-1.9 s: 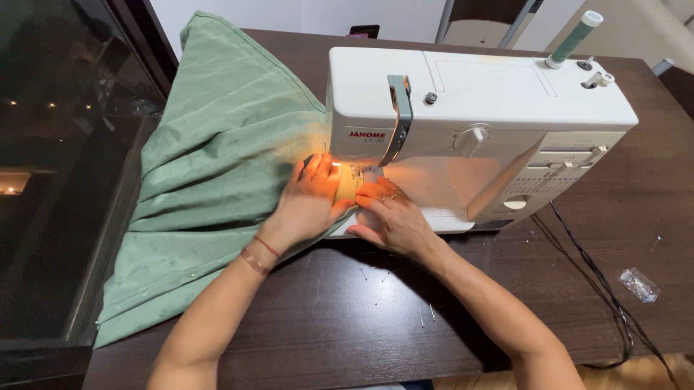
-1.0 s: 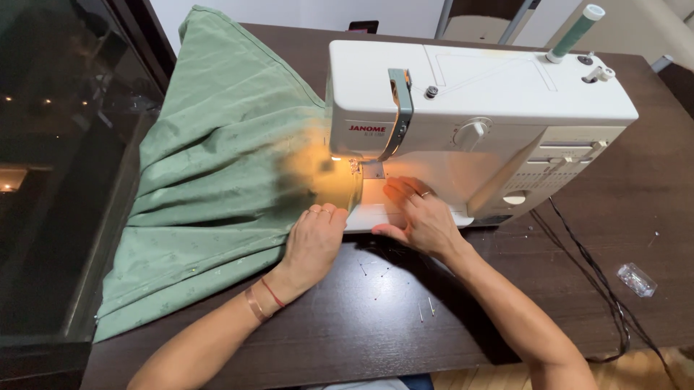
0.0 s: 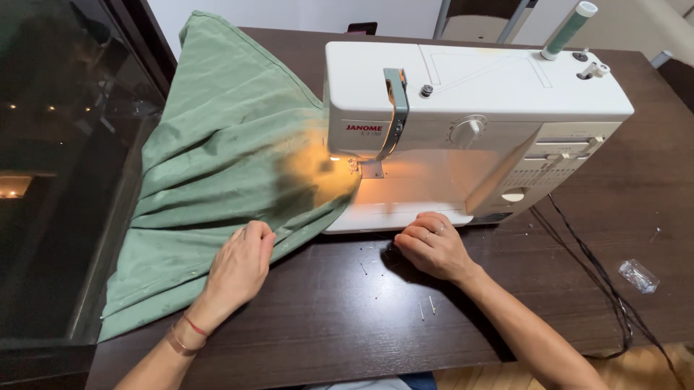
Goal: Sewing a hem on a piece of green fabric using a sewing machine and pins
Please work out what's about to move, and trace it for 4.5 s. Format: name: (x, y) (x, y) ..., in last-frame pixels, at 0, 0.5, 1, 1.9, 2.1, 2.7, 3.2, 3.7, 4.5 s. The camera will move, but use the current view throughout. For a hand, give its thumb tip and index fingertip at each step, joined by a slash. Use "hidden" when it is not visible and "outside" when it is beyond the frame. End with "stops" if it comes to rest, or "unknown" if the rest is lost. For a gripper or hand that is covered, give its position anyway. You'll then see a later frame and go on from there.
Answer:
green fabric: (222, 173) (221, 195) (226, 205) (229, 210) (230, 208) (231, 204) (230, 201) stops
left hand: (273, 238)/(267, 239) (342, 238)/(340, 225) (352, 295)/(346, 291) (371, 306)/(360, 307) (332, 214)/(333, 195) (364, 244)/(343, 183) (348, 248)/(338, 178) (352, 244)/(338, 175) (349, 250)/(343, 189)
right hand: (397, 239)/(400, 241) (343, 240)/(348, 225) (356, 279)/(348, 273) (369, 283)/(360, 276) (368, 285)/(362, 285) (364, 287)/(358, 283) (364, 284)/(356, 279) (365, 277)/(358, 273) (364, 263)/(357, 259)

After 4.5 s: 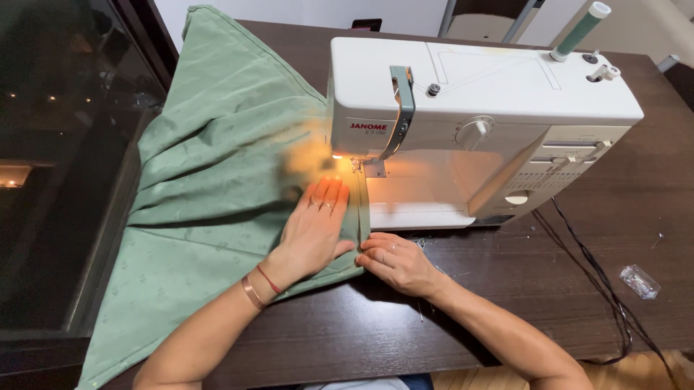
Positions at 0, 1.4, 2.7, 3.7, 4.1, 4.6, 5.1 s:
green fabric: (230, 193) (228, 186) (229, 182) (231, 183) (234, 181) (233, 181) (237, 214)
left hand: (350, 249)/(345, 187) (357, 237)/(343, 168) (356, 214)/(349, 209) (278, 254)/(271, 252) (286, 256)/(289, 253) (283, 256)/(286, 259) (378, 327)/(378, 328)
right hand: (365, 263)/(358, 259) (364, 242)/(359, 239) (364, 224)/(360, 223) (358, 225)/(360, 219) (358, 223)/(361, 218) (364, 224)/(364, 215) (383, 237)/(392, 230)

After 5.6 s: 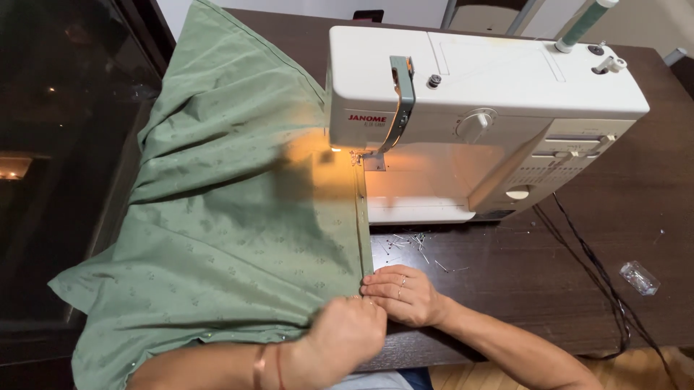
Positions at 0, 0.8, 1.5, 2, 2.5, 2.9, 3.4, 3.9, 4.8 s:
green fabric: (231, 206) (227, 199) stops
sewing pin: (362, 196) (362, 196) (362, 196) (362, 196) (362, 196) (361, 190) (367, 192) (405, 219) hidden
left hand: (373, 320)/(371, 317) (338, 230)/(339, 188) (342, 216)/(339, 177) (342, 209)/(336, 171) (366, 239)/(373, 206) (360, 240)/(368, 209) (359, 240)/(371, 207) (343, 219)/(368, 190) (342, 201)/(336, 167)
right hand: (380, 305)/(370, 300) (370, 295)/(364, 291) (372, 280)/(364, 276) (370, 272)/(363, 268) (367, 263)/(362, 263) (371, 203)/(376, 190) (365, 194)/(379, 159) (402, 229)/(407, 224) (368, 274)/(360, 269)

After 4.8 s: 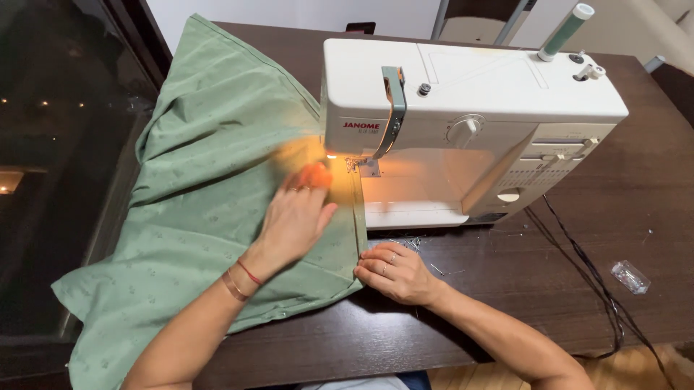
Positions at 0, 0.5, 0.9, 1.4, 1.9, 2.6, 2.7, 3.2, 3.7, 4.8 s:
green fabric: (222, 200) (223, 198) (222, 196) (222, 194) (222, 191) (223, 186) (222, 187) (223, 184) (223, 184) (222, 191)
left hand: (338, 205)/(331, 173) (335, 204)/(325, 172) (340, 208)/(332, 182) (339, 218)/(339, 184) (347, 219)/(334, 165) (348, 201)/(333, 160) (348, 198)/(331, 158) (343, 188)/(328, 146) (344, 185)/(326, 142) (265, 248)/(271, 257)
right hand: (364, 276)/(357, 272) (363, 266)/(358, 263) (362, 256)/(358, 254) (361, 245)/(356, 241) (356, 233)/(352, 229) (354, 217)/(352, 215) (354, 215)/(353, 213) (353, 209)/(352, 201) (354, 207)/(352, 197) (358, 197)/(356, 195)

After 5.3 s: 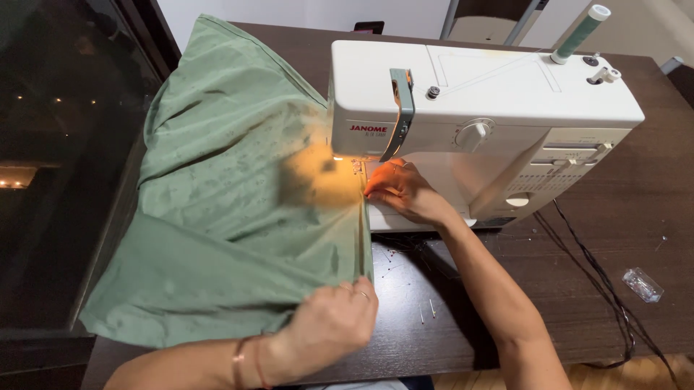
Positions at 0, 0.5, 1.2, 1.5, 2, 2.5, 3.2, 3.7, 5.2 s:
sewing pin: (367, 195) (399, 215) hidden hidden hidden hidden hidden hidden hidden
left hand: (363, 290)/(365, 283) (359, 311)/(361, 319) (363, 309)/(365, 304) (356, 220)/(336, 212) (347, 210)/(335, 168) (363, 224)/(351, 188) (356, 206)/(344, 171) (355, 192)/(343, 161) (341, 166)/(332, 139)
right hand: (368, 194)/(368, 195) (409, 222)/(409, 218) (373, 305)/(368, 293) (372, 298)/(365, 295) (368, 291)/(367, 290) (369, 283)/(365, 282) (365, 266)/(361, 265) (361, 251)/(360, 253) (362, 218)/(359, 219)

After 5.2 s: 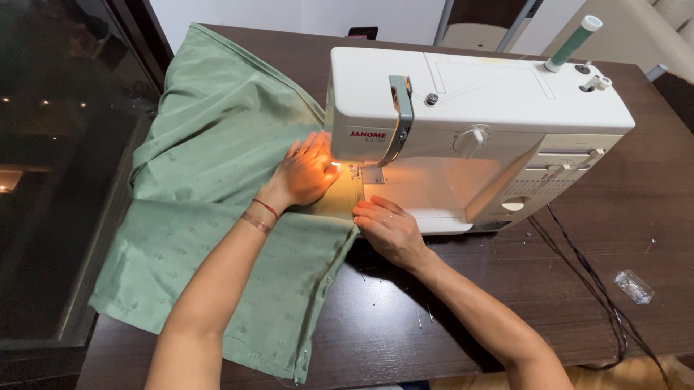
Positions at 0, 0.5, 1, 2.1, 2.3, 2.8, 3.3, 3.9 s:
sewing pin: hidden hidden hidden (356, 216) (357, 218) (360, 217) (402, 255) hidden
left hand: (337, 170)/(329, 143) (338, 207)/(326, 215) (356, 228)/(355, 195) (312, 371)/(316, 317) (338, 309)/(321, 276) (343, 243)/(346, 237) (345, 264)/(332, 244) (338, 270)/(341, 262)
right hand: (359, 222)/(356, 222) (356, 219)/(352, 213) (361, 225)/(355, 214) (356, 215)/(360, 216) (357, 213)/(363, 214) (362, 217)/(367, 212) (415, 259)/(415, 256) (370, 274)/(369, 264)

